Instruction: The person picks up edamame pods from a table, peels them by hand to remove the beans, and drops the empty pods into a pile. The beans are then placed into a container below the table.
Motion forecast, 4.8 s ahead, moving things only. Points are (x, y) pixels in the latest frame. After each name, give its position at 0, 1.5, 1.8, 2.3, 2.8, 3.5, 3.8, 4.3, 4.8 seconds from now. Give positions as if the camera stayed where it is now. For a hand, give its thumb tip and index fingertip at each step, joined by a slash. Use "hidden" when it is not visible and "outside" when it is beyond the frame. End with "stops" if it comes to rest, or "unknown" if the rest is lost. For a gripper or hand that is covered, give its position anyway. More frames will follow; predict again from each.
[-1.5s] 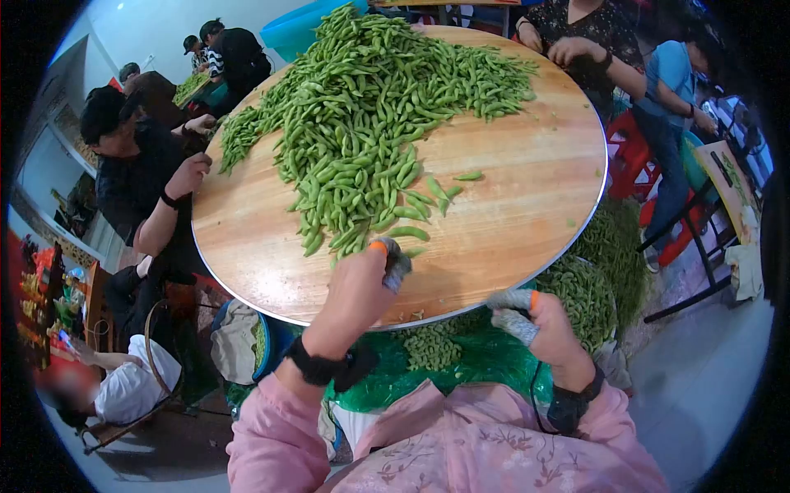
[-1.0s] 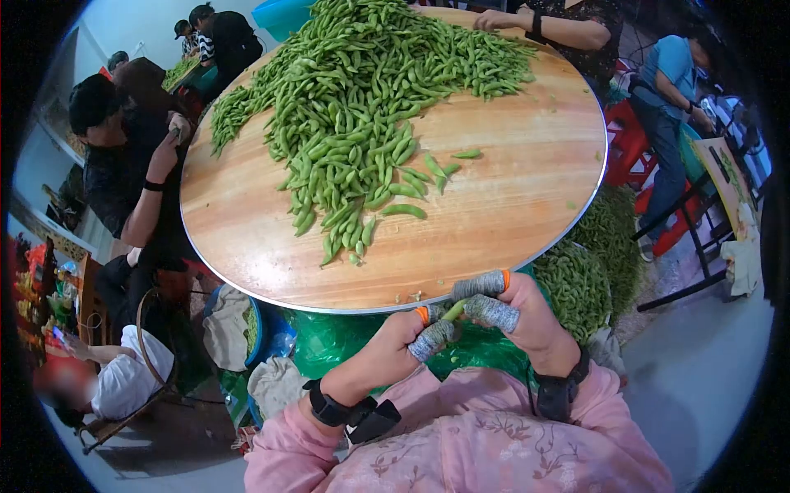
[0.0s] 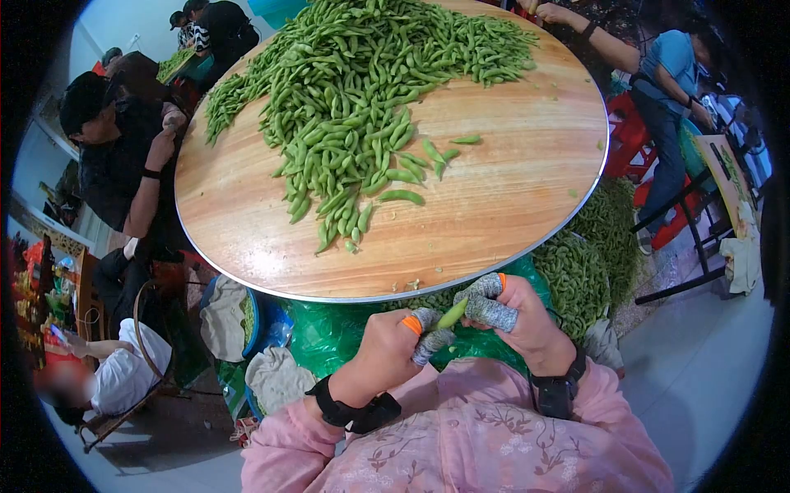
green edamame pod: (452, 314) (448, 307) (443, 310) (462, 301) hidden hidden hidden hidden hidden
long curved edamame pod: (401, 195) (401, 195) (401, 195) (401, 195) (413, 196) (471, 291) (471, 316) (428, 237) (420, 228)
left hand: (438, 338)/(434, 324) (444, 314)/(447, 311) (442, 320)/(453, 312) (417, 331)/(421, 317) (418, 212)/(394, 202) (453, 306)/(456, 285) (465, 323)/(461, 313) (429, 251)/(430, 247) (432, 233)/(424, 238)
right hand: (470, 307)/(461, 304) (452, 318)/(442, 311) (452, 317)/(443, 312) (476, 300)/(472, 299) (557, 305)/(553, 297) (498, 319)/(481, 304) (477, 324)/(463, 314) (570, 263)/(569, 258) (532, 263)/(533, 259)

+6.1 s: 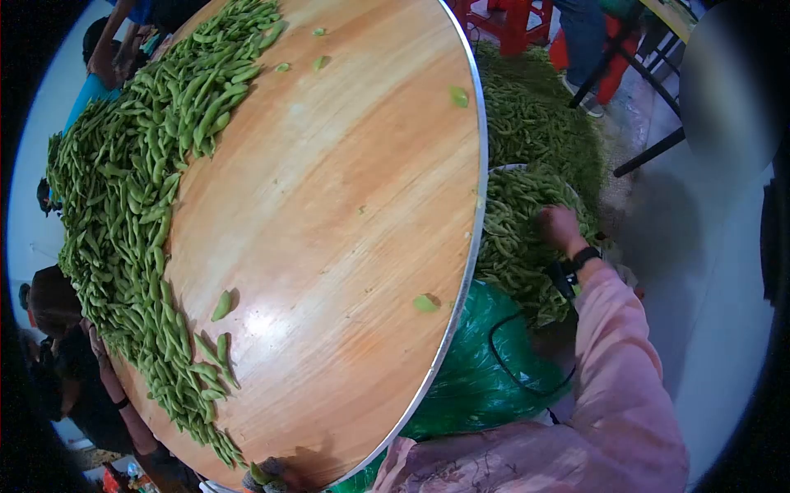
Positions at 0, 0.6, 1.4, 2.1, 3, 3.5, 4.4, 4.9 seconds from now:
long curved edamame pod: (258, 473) (254, 458) outside outside outside outside (337, 487) (348, 463)
left hand: (265, 477)/(285, 480) (261, 467)/(254, 446) outside outside outside outside outside/(352, 485) (331, 455)/(345, 458)
right hand: (545, 230)/(543, 221) (583, 253)/(578, 238) (431, 486)/(431, 466) outside outside outside outside (361, 470)/(339, 466)

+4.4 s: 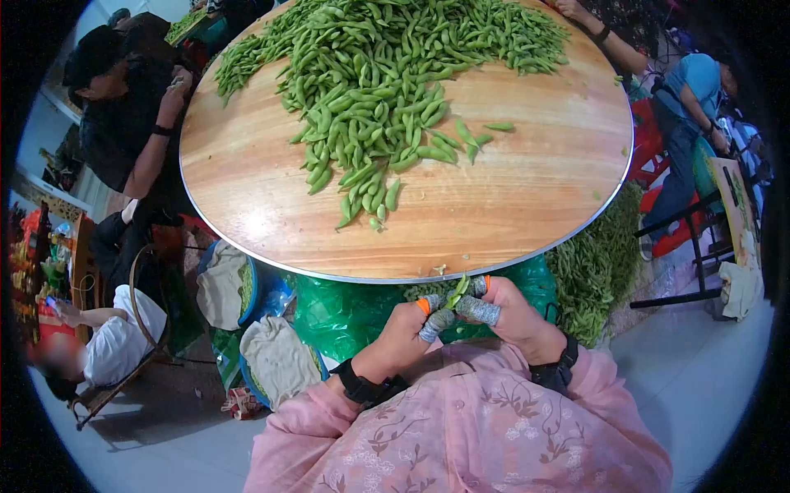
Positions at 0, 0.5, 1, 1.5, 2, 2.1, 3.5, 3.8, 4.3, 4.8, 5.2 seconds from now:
long curved edamame pod: (458, 292) (439, 300) (447, 298) (445, 294) hidden hidden hidden hidden hidden hidden hidden
green edamame pod: (434, 153) (434, 153) (434, 153) (434, 153) (434, 153) (434, 153) (482, 283) (482, 279) (478, 277) (474, 281) (471, 277)
left hand: (452, 318)/(452, 309) (430, 284)/(438, 294) (437, 287)/(445, 291) (442, 300)/(444, 284) (425, 319)/(422, 303) (424, 324)/(425, 306) (468, 265)/(471, 276) (464, 273)/(479, 295) (471, 301)/(463, 281) (461, 303)/(459, 287) (462, 289)/(468, 294)
right hand: (460, 303)/(449, 305) (458, 305)/(445, 289) (452, 299)/(445, 273) (450, 301)/(442, 274) (498, 277)/(498, 258) (535, 269)/(538, 251) (506, 288)/(493, 269) (505, 293)/(488, 276) (503, 281)/(485, 277) (494, 282)/(481, 284) (484, 288)/(477, 282)

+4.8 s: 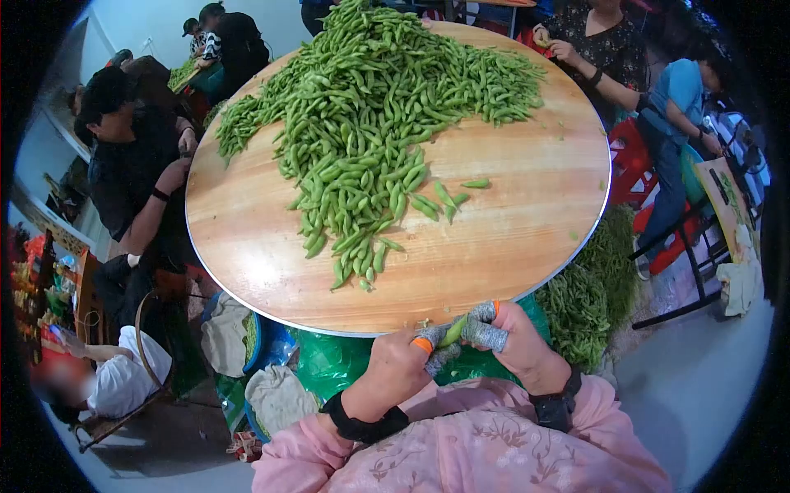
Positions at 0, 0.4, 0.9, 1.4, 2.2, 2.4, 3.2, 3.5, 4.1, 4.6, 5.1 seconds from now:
green edamame pod: (454, 330) (451, 327) (446, 338) (443, 339) (436, 354) (435, 347) (428, 350) hidden hidden hidden hidden
green edamame pod: (379, 258) (379, 258) (379, 258) (379, 258) (379, 258) (379, 258) (379, 258) (379, 258) (415, 274) (449, 289) (455, 311)
left hand: (442, 350)/(439, 337) (439, 339)/(446, 342) (442, 340)/(442, 349) (440, 344)/(445, 345) (431, 367)/(436, 360) (426, 360)/(431, 350) (425, 351)/(434, 342) (424, 363)/(418, 354) (404, 244)/(383, 246) (439, 296)/(429, 290) (450, 334)/(449, 327)
right hand: (467, 331)/(456, 334) (460, 337)/(454, 332) (451, 349)/(442, 343) (446, 354)/(440, 350) (446, 357)/(440, 355) (445, 352)/(440, 346) (433, 356)/(430, 352) (521, 321)/(523, 312) (579, 302)/(580, 299) (494, 305)/(478, 297) (472, 309)/(458, 300)

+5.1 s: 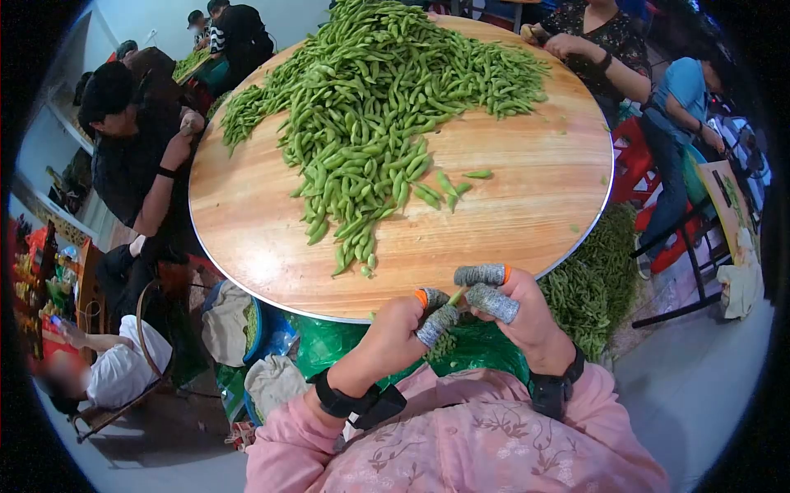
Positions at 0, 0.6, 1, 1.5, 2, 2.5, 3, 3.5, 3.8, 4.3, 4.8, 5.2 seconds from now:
green edamame pod: (456, 297) (457, 304) (453, 306) (442, 305) (453, 301) (449, 313) (451, 313) (451, 310) (583, 291) hidden hidden hidden
left hand: (450, 320)/(449, 314) (435, 330)/(437, 315) (447, 317)/(443, 328) (439, 311)/(439, 324) (446, 312)/(450, 316) (446, 326)/(447, 321) (448, 325)/(446, 319) (439, 323)/(443, 324) (432, 377)/(449, 359) (430, 349)/(425, 340) (430, 348)/(430, 341) (437, 363)/(438, 359)
right hand: (473, 294)/(459, 286) (470, 306)/(461, 308) (465, 311)/(459, 309) (453, 322)/(450, 315) (472, 304)/(465, 293) (465, 312)/(454, 296) (462, 321)/(450, 308) (479, 315)/(469, 299) (574, 303)/(575, 289) (557, 319)/(557, 309) (513, 331)/(513, 322) (486, 342)/(481, 333)

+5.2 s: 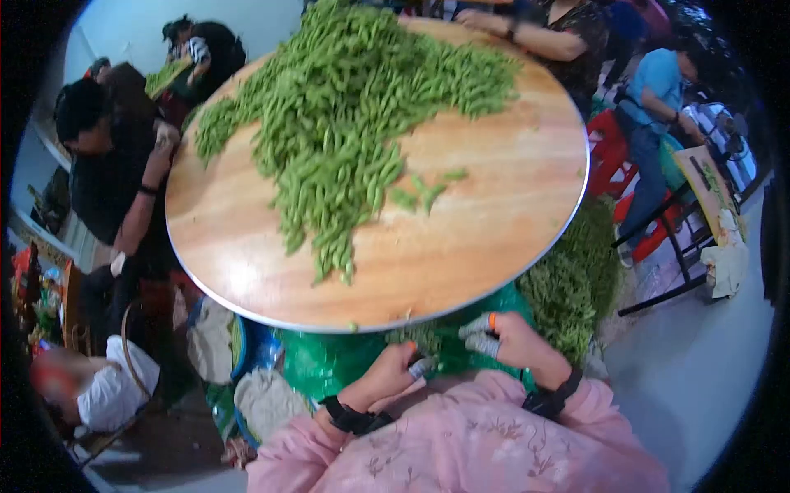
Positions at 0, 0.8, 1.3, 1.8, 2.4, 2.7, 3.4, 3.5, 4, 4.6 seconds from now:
small green edamame pod: hidden (443, 332) (444, 333) (445, 327) (432, 320) (425, 316) (439, 322) (439, 322) (434, 324) (445, 331)
left hand: (424, 366)/(425, 361) (444, 341)/(438, 348) (444, 343)/(443, 338) (441, 340)/(435, 324) (433, 336)/(435, 314) (416, 310)/(418, 303) (440, 334)/(441, 328) (439, 335)/(440, 332) (441, 337)/(445, 330) (443, 337)/(442, 324)
right hand: (471, 342)/(465, 333) (456, 339)/(437, 326) (453, 340)/(436, 327) (453, 327)/(440, 325) (453, 329)/(445, 323) (458, 319)/(446, 297) (455, 328)/(442, 322) (455, 327)/(442, 323) (445, 324)/(439, 326) (459, 326)/(449, 331)

